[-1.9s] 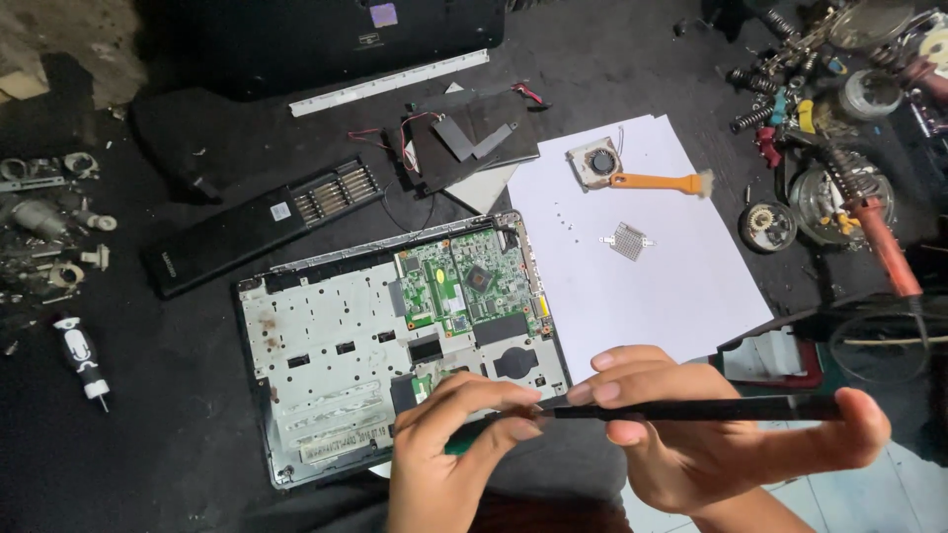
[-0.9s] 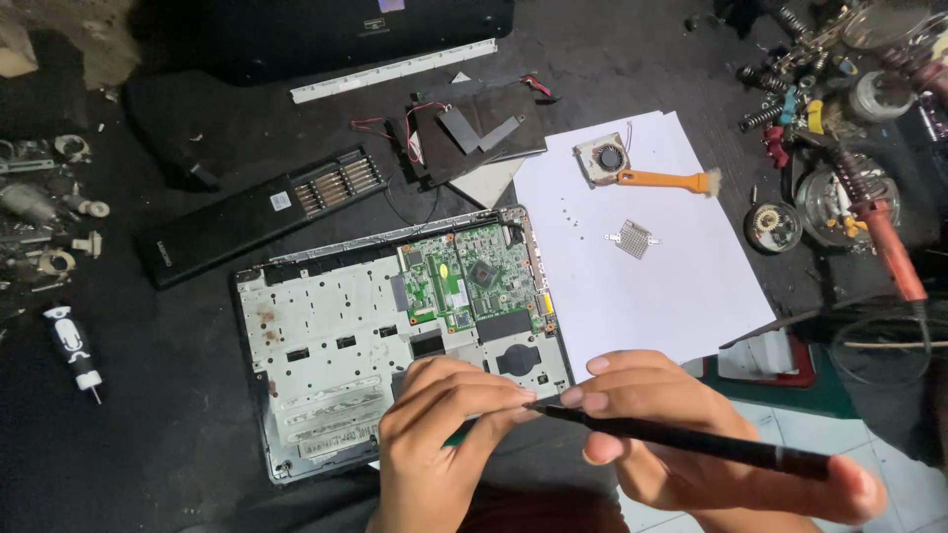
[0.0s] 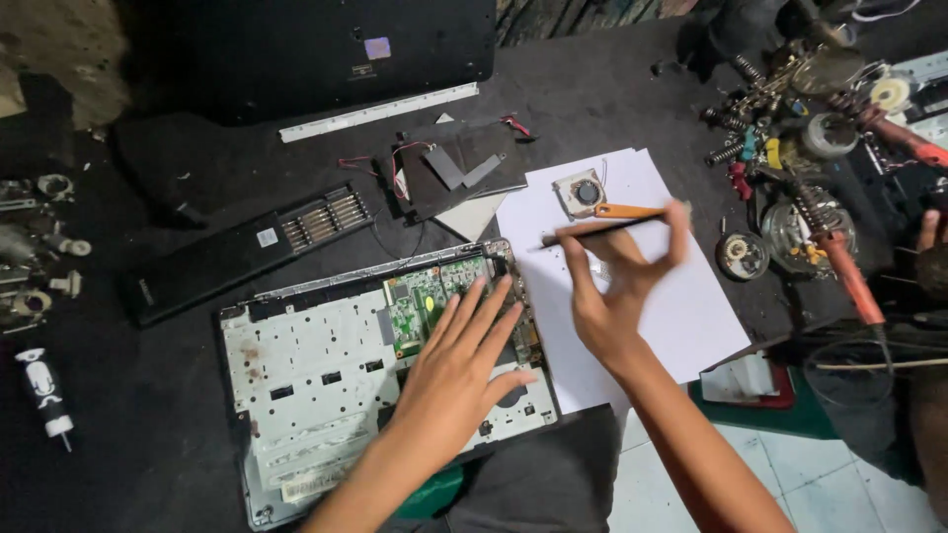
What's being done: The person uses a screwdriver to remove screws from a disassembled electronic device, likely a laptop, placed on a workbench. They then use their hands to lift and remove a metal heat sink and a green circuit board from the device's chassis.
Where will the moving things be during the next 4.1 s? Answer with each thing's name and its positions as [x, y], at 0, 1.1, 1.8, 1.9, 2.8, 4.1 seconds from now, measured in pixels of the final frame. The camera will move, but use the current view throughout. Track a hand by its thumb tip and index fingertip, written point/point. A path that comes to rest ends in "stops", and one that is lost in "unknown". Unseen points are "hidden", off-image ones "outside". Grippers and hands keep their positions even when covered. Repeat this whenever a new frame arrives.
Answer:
black precision screwdriver: [604, 225] [544, 221] [526, 234] [521, 230] [621, 211] [650, 292]
small silver heat sink: [598, 271] [598, 271] [598, 271] [598, 271] [598, 271] [609, 287]
left hand: [534, 378]/[520, 301] [544, 353]/[517, 308] [541, 357]/[520, 300] [540, 354]/[519, 299] [547, 362]/[534, 292] [436, 396]/[421, 340]
right hand: [569, 238]/[665, 210] [545, 242]/[577, 205] [532, 243]/[553, 223] [526, 241]/[539, 217] [591, 233]/[642, 191] [615, 294]/[627, 237]

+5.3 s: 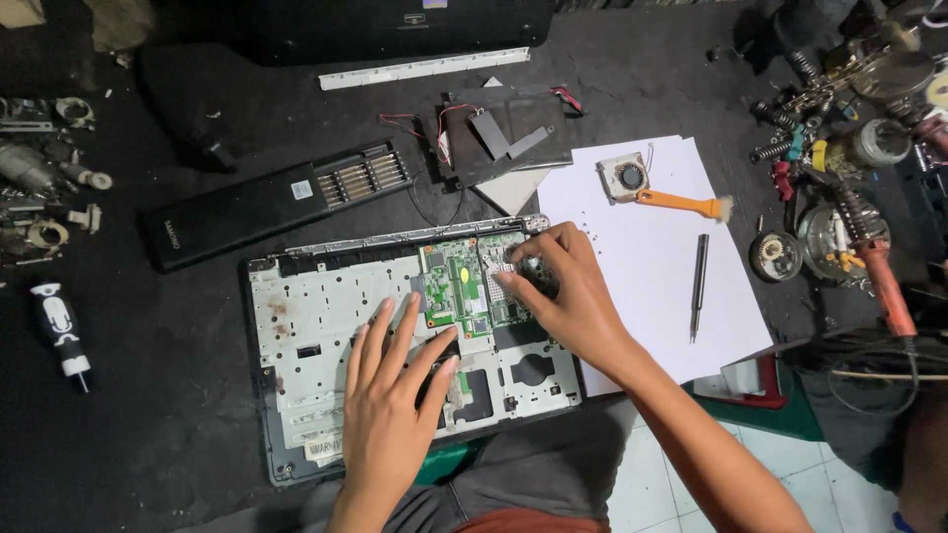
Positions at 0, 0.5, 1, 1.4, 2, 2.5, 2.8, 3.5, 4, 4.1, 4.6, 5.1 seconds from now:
black precision screwdriver: [699, 284] [699, 284] [699, 284] [699, 284] [707, 277] [714, 271] [715, 269] [680, 201] [676, 202] [680, 202] [744, 324] [697, 464]
left hand: [455, 368]/[455, 324] [454, 367]/[456, 325] [454, 367]/[456, 325] [454, 367]/[456, 325] [455, 366]/[458, 330] [452, 364]/[456, 331] [452, 365]/[456, 331] [452, 364]/[456, 328] [452, 362]/[455, 328] [456, 362]/[450, 319] [480, 377]/[491, 351] [514, 409]/[526, 406]
right hand: [501, 277]/[510, 262] [500, 277]/[512, 263] [501, 278]/[512, 260] [502, 277]/[512, 262] [706, 271]/[725, 291] [710, 258]/[721, 290] [694, 263]/[711, 302] [659, 205]/[648, 205] [654, 201]/[648, 208] [660, 198]/[655, 208] [689, 316]/[664, 306] [657, 442]/[635, 421]

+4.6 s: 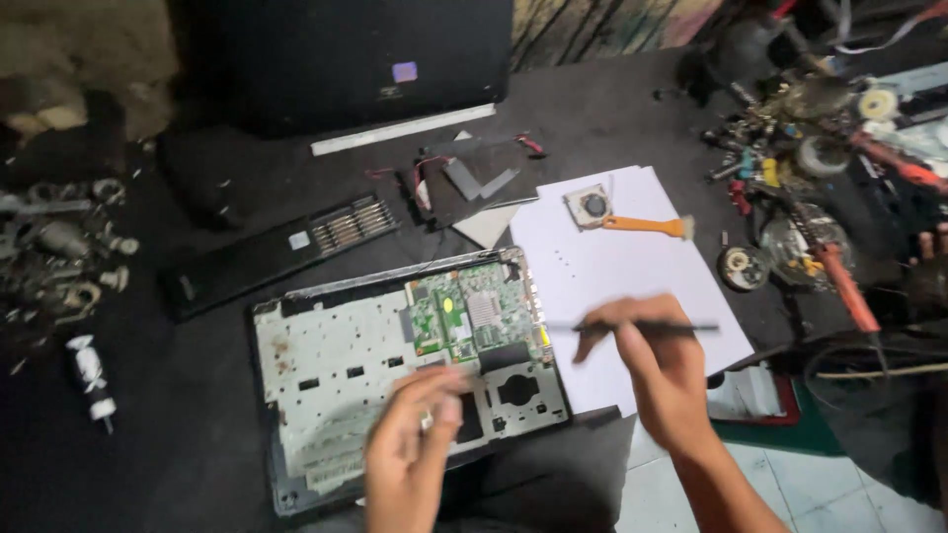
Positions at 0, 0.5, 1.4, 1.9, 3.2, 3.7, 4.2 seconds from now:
black precision screwdriver: [637, 327] [613, 445] [650, 498] [622, 492] [547, 316] [529, 319] [512, 335]
left hand: [452, 402]/[465, 379] [479, 426]/[494, 425] [478, 469]/[436, 427] [484, 471]/[439, 428] [503, 397]/[495, 320] stops
right hand: [625, 330]/[608, 323] [602, 445]/[584, 428] [612, 509]/[561, 470] [582, 499]/[542, 464] [532, 334]/[575, 300] [521, 336]/[554, 305] [506, 344]/[531, 331]

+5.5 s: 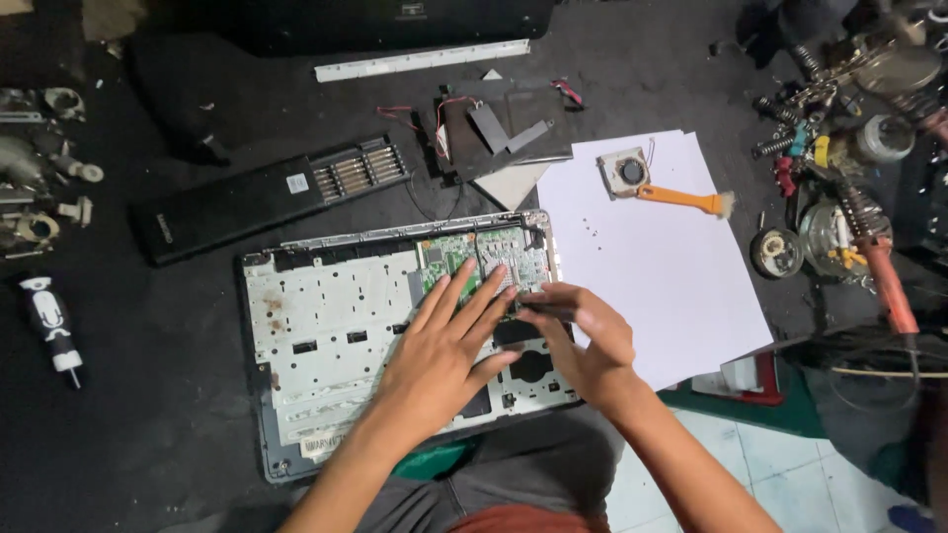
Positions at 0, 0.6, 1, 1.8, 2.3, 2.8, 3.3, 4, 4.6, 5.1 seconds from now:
black precision screwdriver: [551, 309] [543, 305] [554, 308] [553, 294] [679, 249] [663, 201] [693, 209] [708, 473] [689, 502] [600, 261]
left hand: [521, 360]/[517, 284] [521, 359]/[515, 284] [522, 359]/[517, 284] [521, 356]/[519, 284] [520, 356]/[520, 284] [518, 358]/[519, 284] [512, 356]/[520, 312] [559, 468]/[545, 458] [539, 451]/[537, 453] [518, 370]/[508, 287]
right hand: [536, 316]/[585, 314] [533, 320]/[580, 289] [541, 314]/[586, 311] [543, 310]/[583, 290] [634, 254]/[749, 234] [641, 200]/[719, 180] [659, 207]/[759, 188] [627, 493]/[622, 461] [625, 502]/[572, 461] [556, 270]/[662, 254]

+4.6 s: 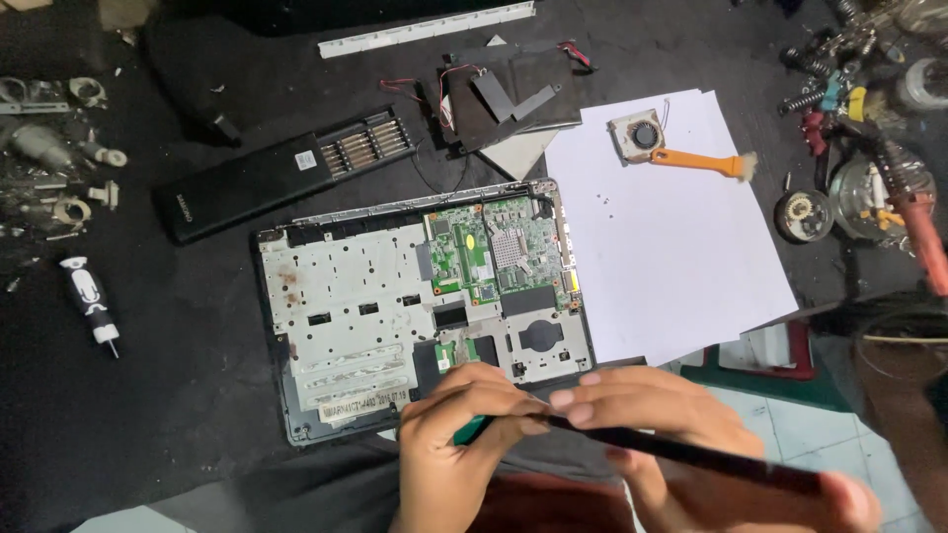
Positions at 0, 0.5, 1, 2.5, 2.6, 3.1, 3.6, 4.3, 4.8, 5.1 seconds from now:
black precision screwdriver: [689, 453] [603, 219] [531, 200] [513, 204] [505, 200] [502, 201] [509, 208] [506, 205] [591, 182] [632, 270]
left hand: [543, 409]/[541, 411] [529, 338]/[516, 255] [540, 336]/[515, 256] [536, 334]/[515, 257] [536, 333]/[514, 255] [537, 333]/[515, 258] [536, 331]/[516, 258] [535, 330]/[515, 260] [536, 329]/[515, 267] [536, 325]/[526, 253]
right hand: [621, 452]/[574, 418] [562, 233]/[662, 205] [518, 216]/[557, 184] [503, 221]/[532, 190] [499, 223]/[518, 170] [502, 220]/[517, 164] [515, 223]/[526, 190] [514, 220]/[524, 187] [556, 212]/[643, 153] [632, 301]/[647, 223]

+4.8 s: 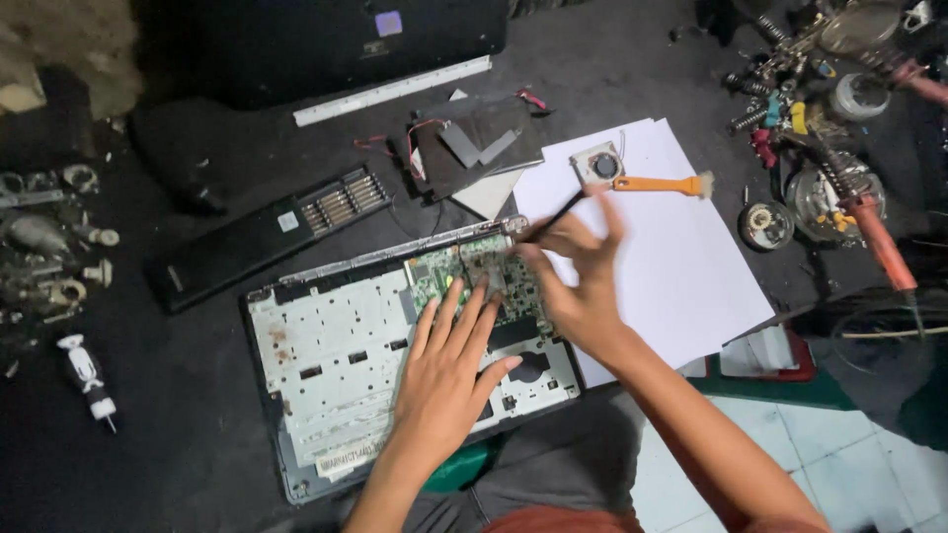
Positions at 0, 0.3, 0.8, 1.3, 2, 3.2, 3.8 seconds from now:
black precision screwdriver: [552, 219] [606, 294] [578, 326] stops
grey L-shaped ribbon cable: [476, 151] [476, 151] [476, 151] [470, 168] [456, 208] [250, 431] [270, 478]
black speakers with red wires: [415, 164] [415, 164] [415, 164] [431, 167] [462, 211] [469, 191] [612, 268]
left hand: [520, 361]/[496, 302] [520, 357]/[503, 288] [513, 351]/[486, 281] [511, 353]/[490, 288] [446, 341]/[436, 308] [257, 449]/[253, 457] [262, 493]/[254, 450]
right hand: [525, 249]/[593, 191] [610, 324]/[613, 249] [537, 231]/[542, 192] [475, 180]/[479, 166] [501, 211]/[489, 201] [470, 206]/[489, 181] [608, 274]/[610, 253]

